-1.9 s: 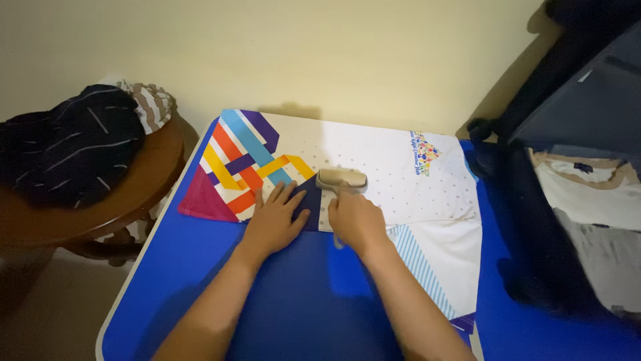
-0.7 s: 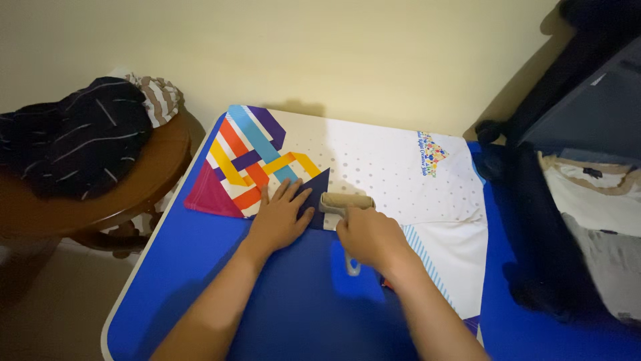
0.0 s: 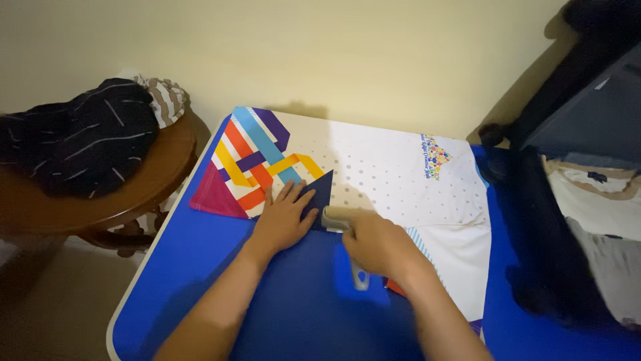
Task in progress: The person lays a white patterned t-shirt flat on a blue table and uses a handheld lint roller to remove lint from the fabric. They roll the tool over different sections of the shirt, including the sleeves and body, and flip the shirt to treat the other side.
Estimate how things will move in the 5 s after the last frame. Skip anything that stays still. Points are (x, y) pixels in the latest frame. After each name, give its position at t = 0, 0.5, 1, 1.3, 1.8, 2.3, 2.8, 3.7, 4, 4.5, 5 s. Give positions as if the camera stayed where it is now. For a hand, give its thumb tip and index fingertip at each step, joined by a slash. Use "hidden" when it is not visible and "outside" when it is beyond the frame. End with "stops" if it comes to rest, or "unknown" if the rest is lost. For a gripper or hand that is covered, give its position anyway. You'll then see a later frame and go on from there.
grey-handled lint roller: (347, 218) (346, 221) (326, 208) (310, 213) (311, 202) (313, 183) (314, 175) (308, 199) (305, 207) (304, 215) (309, 190)
left hand: (315, 213)/(311, 192) (315, 209)/(311, 190) (277, 195)/(271, 177) (278, 197)/(271, 179) (278, 197)/(270, 178) (277, 197)/(270, 178) (277, 196)/(269, 178) (276, 197)/(268, 179) (277, 196)/(268, 179) (276, 196)/(269, 178) (271, 197)/(268, 179)
right hand: (349, 234)/(358, 242) (350, 234)/(360, 244) (325, 231)/(336, 230) (302, 236)/(315, 230) (302, 224)/(315, 214) (303, 205)/(318, 183) (302, 197)/(317, 175) (297, 223)/(311, 203) (293, 231)/(308, 211) (294, 237)/(309, 238) (301, 212)/(312, 196)

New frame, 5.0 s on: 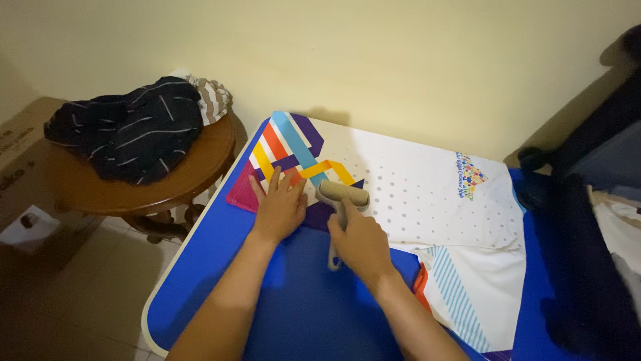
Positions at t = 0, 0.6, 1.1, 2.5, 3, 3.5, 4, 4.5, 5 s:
grey-handled lint roller: (343, 196) (338, 200) (295, 210) (305, 170) (306, 167) (304, 178) (299, 197) (296, 209) (282, 194)
left hand: (303, 198)/(302, 181) (322, 243)/(320, 210) (284, 251)/(283, 218) (299, 196)/(300, 171) (303, 196)/(302, 175) (301, 210)/(298, 186) (296, 227)/(295, 203) (294, 239)/(288, 214) (274, 218)/(273, 204)
right hand: (332, 216)/(344, 202) (370, 199)/(367, 186) (334, 219)/(341, 195) (335, 219)/(341, 196) (334, 220)/(341, 197) (335, 219)/(341, 195) (336, 220)/(341, 197) (334, 219)/(341, 196) (324, 215)/(334, 187)

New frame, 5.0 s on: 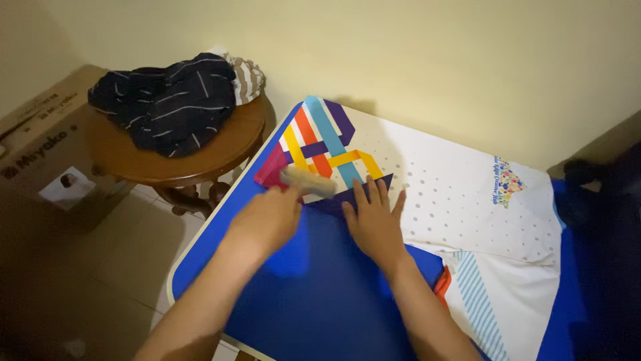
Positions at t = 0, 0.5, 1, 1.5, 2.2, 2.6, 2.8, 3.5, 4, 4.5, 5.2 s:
grey-handled lint roller: (306, 183) (278, 182) (286, 168) (293, 151) (295, 145) (300, 138) (293, 146) (295, 141) (289, 159) (278, 181) (282, 183)
left hand: (296, 206)/(296, 191) (270, 209)/(267, 181) (275, 187)/(278, 180) (283, 174)/(285, 152) (290, 172)/(289, 148) (291, 164)/(291, 144) (283, 171)/(285, 148) (289, 167)/(293, 144) (273, 183)/(281, 167) (270, 205)/(267, 198) (277, 200)/(273, 199)
right hand: (346, 207)/(359, 181) (315, 202)/(325, 176) (316, 203)/(326, 179) (315, 202)/(326, 178) (316, 203)/(326, 180) (316, 202)/(326, 179) (315, 202)/(325, 177) (315, 201)/(325, 178) (316, 203)/(325, 178) (315, 202)/(326, 178) (355, 199)/(357, 178)

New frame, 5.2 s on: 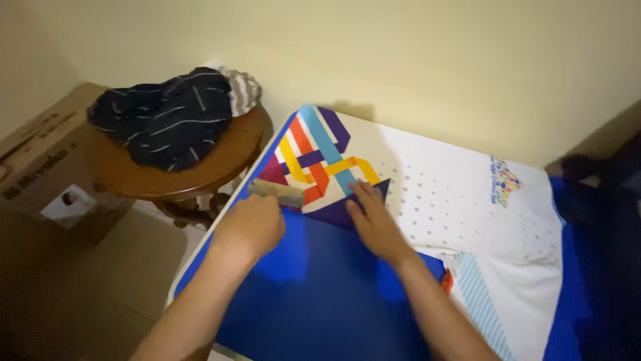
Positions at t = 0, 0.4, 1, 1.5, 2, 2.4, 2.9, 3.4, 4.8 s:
grey-handled lint roller: (276, 193) (397, 176) (407, 176) (407, 176) (407, 176) (407, 176) (407, 176) (407, 176) (528, 230)
white t-shirt with colorful patterns: (430, 200) (430, 200) (430, 200) (435, 211) (422, 199) (415, 200) stops
left hand: (271, 210)/(268, 209) (380, 203)/(379, 180) (431, 284)/(441, 261) (455, 304)/(459, 302) (462, 225)/(449, 219) (457, 246)/(454, 221) (458, 244)/(459, 225) (438, 247)/(453, 220) (511, 305)/(510, 240)
right hand: (350, 206)/(352, 186) (469, 247)/(480, 222) (533, 325)/(554, 298) (554, 359)/(549, 311) (560, 269)/(572, 259) (563, 284)/(577, 268) (536, 264)/(553, 243) (497, 267)/(518, 244) (513, 260)/(499, 261)

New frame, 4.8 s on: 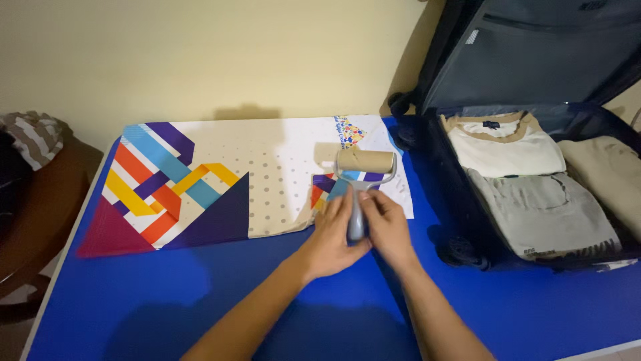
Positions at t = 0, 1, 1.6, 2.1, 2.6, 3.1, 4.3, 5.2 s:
grey-handled lint roller: (364, 170) (395, 194) (395, 203) (395, 199) (394, 182) (386, 182) (377, 166) (391, 198)
left hand: (369, 238)/(350, 185) (328, 215)/(328, 203) (328, 214)/(329, 201) (329, 214)/(329, 197) (337, 216)/(339, 201) (357, 236)/(359, 216) stops
right hand: (365, 199)/(358, 204) (410, 215)/(422, 199) (410, 226)/(408, 208) (412, 219)/(410, 205) (407, 200)/(411, 188) (402, 198)/(401, 188) (389, 184)/(387, 171) (406, 210)/(405, 205)

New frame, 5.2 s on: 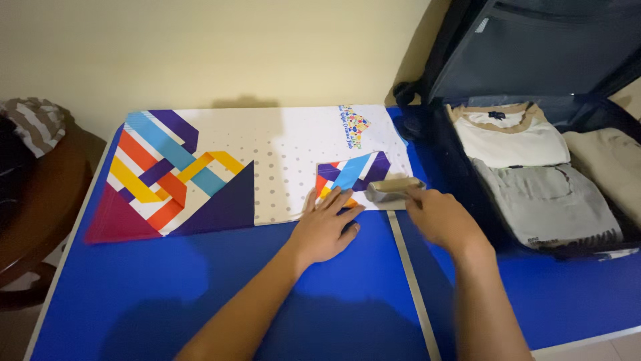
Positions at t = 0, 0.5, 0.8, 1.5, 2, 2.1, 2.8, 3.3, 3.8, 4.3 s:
grey-handled lint roller: (395, 190) (397, 195) (401, 199) (374, 200) (368, 192) (365, 183) (364, 172) (359, 161) (363, 175) (366, 184)
left hand: (357, 228)/(361, 209) (356, 229)/(360, 209) (356, 226)/(360, 206) (333, 203)/(330, 184) stops
right hand: (410, 202)/(408, 197) (413, 214)/(412, 204) (416, 217)/(418, 212) (384, 224)/(383, 207) (377, 213)/(377, 193) (373, 209)/(373, 189) (370, 195)/(373, 174) (364, 188)/(369, 164) (367, 196)/(370, 178) (370, 204)/(374, 190)

